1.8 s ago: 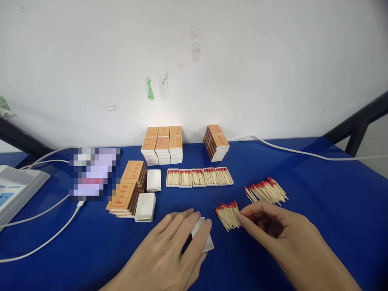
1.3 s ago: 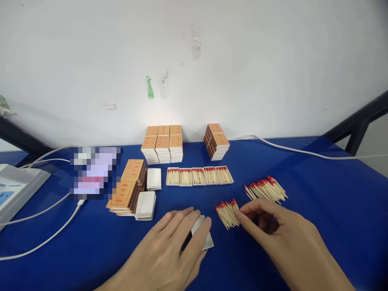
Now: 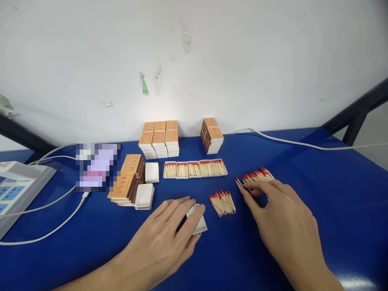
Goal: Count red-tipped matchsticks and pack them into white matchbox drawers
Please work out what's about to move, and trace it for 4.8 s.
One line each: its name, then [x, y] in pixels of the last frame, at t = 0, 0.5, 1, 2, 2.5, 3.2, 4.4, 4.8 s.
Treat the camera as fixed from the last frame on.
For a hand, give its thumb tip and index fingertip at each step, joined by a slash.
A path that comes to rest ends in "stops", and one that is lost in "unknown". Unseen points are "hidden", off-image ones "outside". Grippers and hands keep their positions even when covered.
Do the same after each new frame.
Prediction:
pinch of red-tipped matchsticks: [240, 185] [236, 194] [235, 200] [235, 203] hidden hidden hidden hidden
pinch of red-tipped matchsticks: hidden hidden hidden [247, 185] [247, 185] [247, 184] [243, 185] [243, 194]
right hand: [245, 183]/[245, 190] [240, 191]/[243, 205] [240, 197]/[242, 209] [240, 206]/[242, 208] [236, 207]/[240, 209] [254, 188]/[251, 185] [253, 183]/[249, 188] [249, 195]/[250, 204]

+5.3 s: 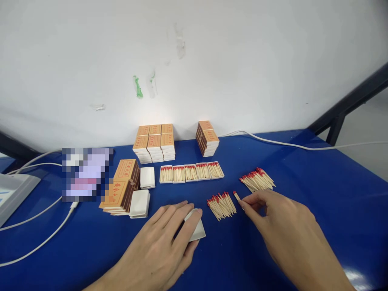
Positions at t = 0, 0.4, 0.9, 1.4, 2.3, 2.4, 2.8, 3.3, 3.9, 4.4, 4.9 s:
white matchbox drawer: [195, 226] [195, 226] [195, 226] [195, 226] [195, 226] [195, 226] [195, 226] [195, 226] [193, 229] [194, 232] [181, 254]
bunch of red-tipped matchsticks: [221, 206] [221, 206] [221, 206] [221, 206] [221, 206] [221, 206] [221, 206] [221, 205] [217, 206] [225, 201] [217, 198]
pinch of red-tipped matchsticks: [238, 199] [230, 202] hidden hidden hidden hidden hidden hidden hidden hidden hidden
pinch of red-tipped matchsticks: hidden hidden hidden [244, 182] [232, 194] [229, 198] hidden hidden hidden hidden hidden
left hand: [195, 233]/[203, 212] [195, 233]/[202, 211] [195, 233]/[202, 212] [195, 233]/[202, 211] [193, 234]/[202, 212] [194, 234]/[202, 212] [193, 233]/[202, 211] [192, 231]/[198, 217] [193, 236]/[195, 217] [185, 243]/[201, 211] [198, 278]/[198, 215]
right hand: [243, 199]/[244, 210] [233, 203]/[234, 213] [231, 198]/[233, 206] [252, 183]/[248, 186] [237, 191]/[236, 198] [233, 195]/[233, 202] [231, 198]/[232, 206] [216, 208]/[228, 205] [221, 207]/[219, 218] [221, 200]/[226, 208] [209, 198]/[218, 205]

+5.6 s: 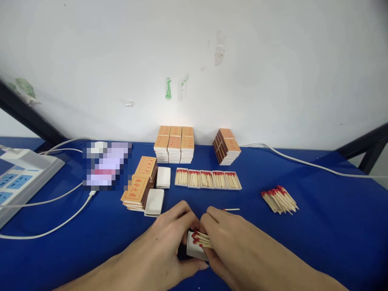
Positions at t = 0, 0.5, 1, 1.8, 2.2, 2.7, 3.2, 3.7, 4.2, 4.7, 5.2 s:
white matchbox drawer: [196, 246] [200, 243] [201, 239] [202, 237] [200, 235] [200, 234] [204, 237] [205, 235] stops
few red-tipped matchsticks: hidden hidden [219, 221] [220, 227] [214, 223] [228, 212] [228, 217] [227, 217] [222, 216] [210, 227] hidden
left hand: [197, 262]/[201, 243] [194, 256]/[203, 228] [196, 249]/[205, 223] [196, 240]/[205, 229] [196, 238]/[203, 230] [199, 234]/[204, 227] [197, 239]/[207, 226] [198, 238]/[206, 222] [198, 238]/[207, 216] [200, 240]/[210, 221] [201, 234]/[210, 222]
right hand: [212, 245]/[208, 251] [209, 251]/[202, 247] [227, 255]/[231, 245] [223, 225]/[216, 226] [220, 217]/[218, 227] [230, 205]/[232, 216] [227, 215]/[231, 219] [229, 215]/[230, 220] [231, 220]/[229, 223] [217, 227]/[208, 236] [209, 229]/[206, 232]

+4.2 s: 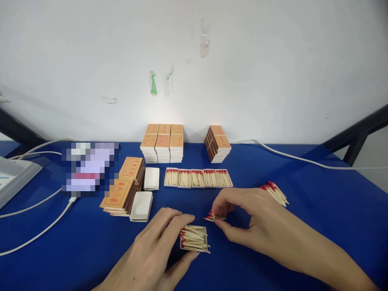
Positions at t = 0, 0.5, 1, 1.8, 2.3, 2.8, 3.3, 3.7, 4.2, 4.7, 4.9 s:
white matchbox drawer: [194, 238] [195, 239] [195, 236] [195, 232] [199, 232] [195, 230] [195, 230] [195, 232] [194, 235] [197, 238] [197, 238]
bunch of red-tipped matchsticks: [194, 239] [195, 240] [194, 237] [194, 234] [200, 234] [195, 231] [195, 231] [195, 232] [194, 235] [197, 238] [197, 238]
few red-tipped matchsticks: [213, 217] [200, 230] hidden hidden hidden hidden hidden hidden hidden hidden hidden
single red-tipped matchstick: hidden hidden hidden [192, 219] [210, 220] hidden hidden hidden hidden hidden hidden
left hand: [188, 242]/[196, 219] [190, 244]/[199, 224] [190, 238]/[199, 224] [183, 232]/[187, 231] [197, 243]/[206, 221] [188, 239]/[179, 195] [182, 243]/[191, 197] [179, 257]/[195, 202] [190, 243]/[193, 230] [191, 244]/[198, 228] [190, 245]/[197, 228]
right hand: [222, 221]/[219, 224] [206, 230]/[198, 240] [198, 232]/[195, 236] [191, 223]/[194, 232] [220, 222]/[221, 225] [205, 221]/[205, 228] [197, 256]/[196, 226] [198, 249]/[195, 233] [201, 248]/[191, 228] [200, 246]/[196, 229] [202, 247]/[195, 230]

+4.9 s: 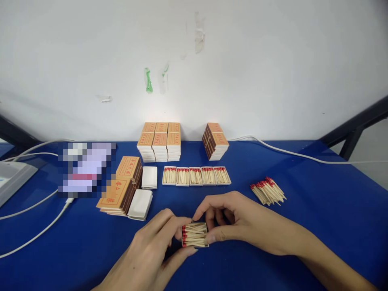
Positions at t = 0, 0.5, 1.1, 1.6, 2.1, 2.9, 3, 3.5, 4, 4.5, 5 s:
white matchbox drawer: [195, 235] [198, 236] [199, 237] [198, 225] [200, 223] [196, 225] stops
bunch of red-tipped matchsticks: [195, 235] [197, 235] [199, 237] [198, 225] [200, 223] [196, 225] stops
left hand: [189, 243]/[196, 226] [196, 245]/[197, 233] [193, 248]/[193, 238] [185, 238]/[185, 204] [181, 238]/[185, 206] [184, 245]/[194, 206] [183, 243]/[192, 205] [179, 238]/[182, 204] [180, 237]/[187, 205] [183, 243]/[201, 219] [185, 244]/[198, 225]
right hand: [201, 244]/[193, 227] [199, 238]/[196, 228] [205, 249]/[204, 236] [201, 236]/[197, 220] [202, 230]/[198, 219] [200, 238]/[189, 216] [200, 237]/[191, 219] [203, 233]/[195, 215] [201, 228]/[194, 216] [198, 231]/[193, 220] [199, 231]/[193, 220]

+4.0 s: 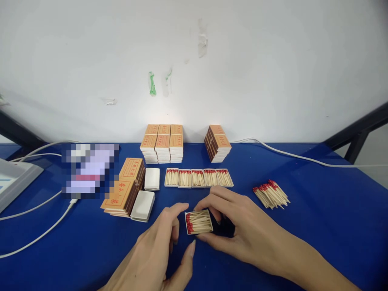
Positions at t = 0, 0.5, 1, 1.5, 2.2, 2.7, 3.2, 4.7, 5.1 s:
left hand: [182, 239]/[189, 207] [186, 245]/[204, 221] [188, 247]/[201, 227] [189, 247]/[203, 220] [191, 248]/[195, 227] [193, 250]/[201, 225] [189, 245]/[197, 219] [186, 238]/[189, 214] [184, 237]/[190, 220]
right hand: [203, 231]/[197, 219] [201, 234]/[195, 222] [201, 234]/[195, 222] [200, 236]/[195, 223] [200, 237]/[195, 223] [201, 236]/[195, 225] [199, 233]/[195, 221] [198, 253]/[195, 195] [199, 242]/[193, 205]

